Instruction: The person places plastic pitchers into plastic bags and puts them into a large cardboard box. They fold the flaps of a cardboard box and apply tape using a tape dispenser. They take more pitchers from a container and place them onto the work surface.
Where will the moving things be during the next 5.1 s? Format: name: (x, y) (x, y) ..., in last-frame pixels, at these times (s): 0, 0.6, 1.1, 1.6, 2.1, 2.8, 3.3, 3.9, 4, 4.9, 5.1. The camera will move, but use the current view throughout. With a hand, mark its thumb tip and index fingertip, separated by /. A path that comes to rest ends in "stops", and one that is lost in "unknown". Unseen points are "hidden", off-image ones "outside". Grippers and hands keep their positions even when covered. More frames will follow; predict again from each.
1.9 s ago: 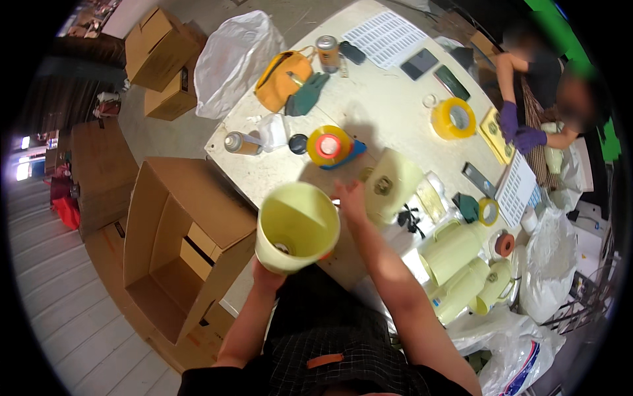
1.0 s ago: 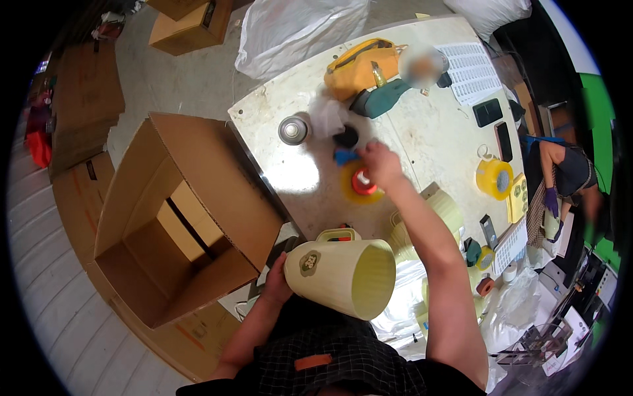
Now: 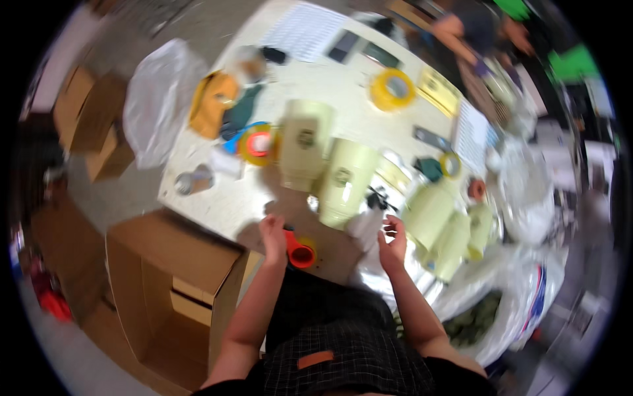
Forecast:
large open cardboard box: (173, 297) hidden hidden (193, 311) (191, 313) (197, 330) (197, 330) (197, 330) (197, 330) (194, 314) (208, 327)
pale green plastic pitcher: hidden (427, 381) (413, 378) (427, 352) (447, 303) (441, 278) stops
left hand: (281, 217)/(278, 213) (368, 273)/(370, 268) (360, 298)/(366, 293) (197, 325)/(175, 328) (188, 350)/(179, 342) (252, 320)/(244, 320) (234, 323)/(229, 320) (248, 320)/(240, 317) (248, 318)/(243, 316) (197, 354)/(185, 349) (224, 356)/(218, 357)
right hand: (380, 234)/(387, 220) (385, 299)/(391, 296) (413, 376)/(413, 386) (416, 370)/(419, 376) (462, 311)/(476, 309) (292, 308)/(287, 304) (286, 307)/(285, 303) (288, 310)/(285, 306) (285, 310)/(282, 306) (293, 321)/(290, 318) (294, 320)/(292, 318)

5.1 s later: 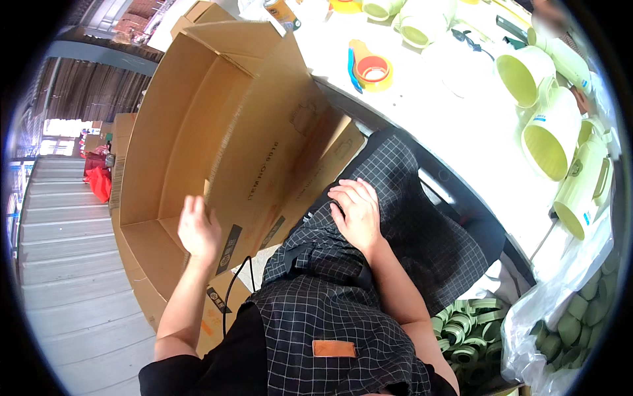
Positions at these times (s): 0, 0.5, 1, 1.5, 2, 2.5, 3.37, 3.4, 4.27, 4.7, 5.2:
large open cardboard box: (218, 168) (223, 171) (219, 145) (204, 158) (252, 122) (244, 126) (225, 136) stops
pale green plastic pitcher: hidden hidden hidden hidden outside outside outside (521, 394) (448, 10) (451, 18) (451, 18)
left hand: (203, 206)/(194, 194) (279, 206)/(264, 186) (250, 185)/(231, 176) (252, 155)/(236, 146) (267, 152)/(260, 147) (339, 135)/(338, 118) (374, 181)/(383, 160) (380, 176)/(389, 153) (406, 33)/(395, 8) (486, 147)/(508, 134) (448, 370)/(464, 372)
right hand: (336, 203)/(335, 195) (347, 210)/(345, 203) (354, 203)/(348, 201) (330, 204)/(322, 200) (323, 213)/(320, 211) outside outside (486, 395)/outside (520, 319)/(533, 317) outside outside

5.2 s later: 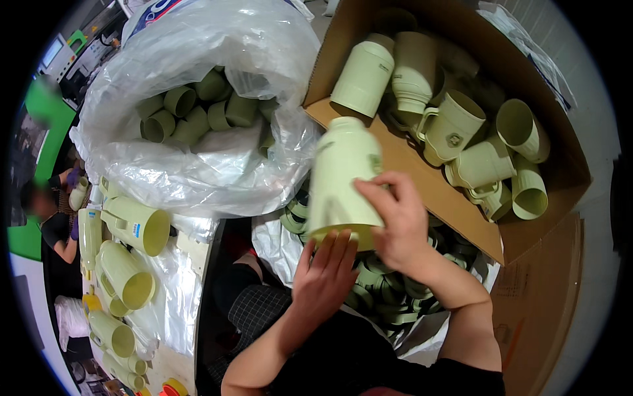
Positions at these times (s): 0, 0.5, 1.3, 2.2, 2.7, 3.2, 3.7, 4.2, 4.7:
pale green plastic pitcher: (345, 183) (242, 268) (99, 367) (105, 362) stops
pale green plastic pitcher: (363, 77) (367, 75) (87, 284) (88, 290) stops
pale green plastic pitcher: (452, 127) hidden hidden (453, 135) (331, 172) (209, 299) (238, 295) (104, 262) (95, 216)
pale green plastic pitcher: hidden hidden hidden (400, 103) (400, 103) (376, 102) (380, 97) (148, 192) (93, 215)
pale green plastic pitcher: hidden hidden hidden hidden (478, 134) (444, 108) (433, 119) (201, 109) (131, 173)
left hand: (345, 273)/(341, 248) (257, 297)/(255, 290) (118, 366)/(116, 364) (204, 310)/(193, 295) (324, 234)/(329, 217) (227, 333)/(226, 326) (246, 335)/(241, 327) (132, 302)/(124, 295) (177, 314)/(157, 307)
right hand: (381, 217)/(365, 183) (379, 112)/(387, 89) (103, 280)/(82, 273) (458, 127)/(465, 115) (402, 162)/(403, 153) (427, 112)/(430, 111) (403, 101)/(410, 114) (255, 174)/(248, 153) (164, 175)/(175, 163)

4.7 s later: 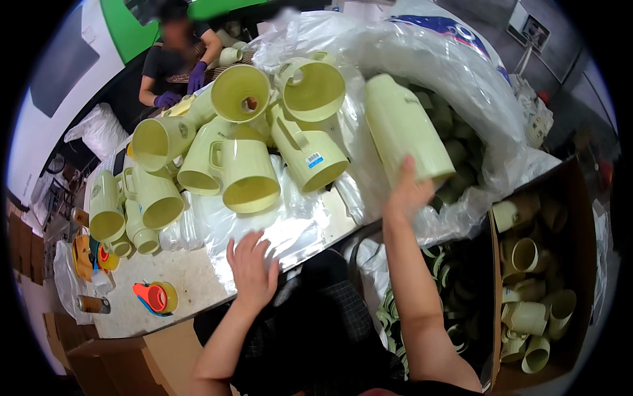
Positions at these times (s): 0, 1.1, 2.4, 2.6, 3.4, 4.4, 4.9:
pale green plastic pitcher: (408, 131) (383, 264) (302, 287) (296, 299) (272, 362) (323, 344) (299, 348)
green cup-shaped cap: hidden hidden (419, 202) (397, 247) (364, 318) (324, 392) (289, 392)
green ring-shaped pitcher base: hidden hidden hidden hidden hidden (431, 308) (363, 309)
left hand: (272, 257)/(264, 236) (317, 256)/(323, 250) (236, 301)/(246, 288) (229, 314)/(240, 300) (237, 378)/(244, 364) (294, 327)/(282, 292) (264, 351)/(265, 342)
right hand: (404, 155)/(408, 154) (488, 117)/(482, 117) (422, 213)/(422, 193) (416, 238)/(396, 228) (363, 328)/(352, 297) (425, 317)/(434, 304) (370, 307)/(373, 294)

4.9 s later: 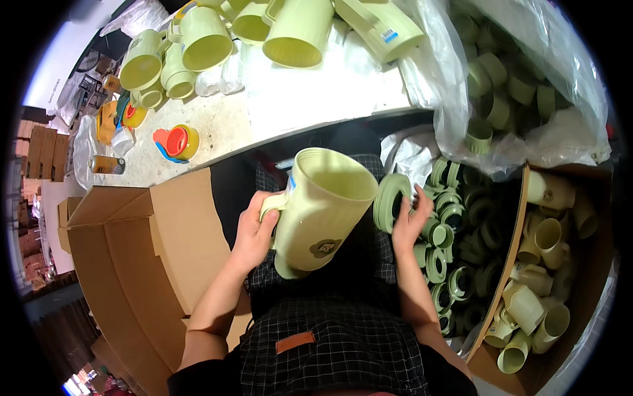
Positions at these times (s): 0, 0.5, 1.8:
pale green plastic pitcher: (318, 210) (313, 232) (322, 223)
green ring-shaped pitcher base: (393, 203) (352, 202) (354, 190)
left hand: (278, 206)/(281, 199) (290, 226)/(297, 209) (309, 249)/(297, 216)
right hand: (401, 202)/(407, 190) (359, 252)/(358, 205) (353, 220)/(352, 184)

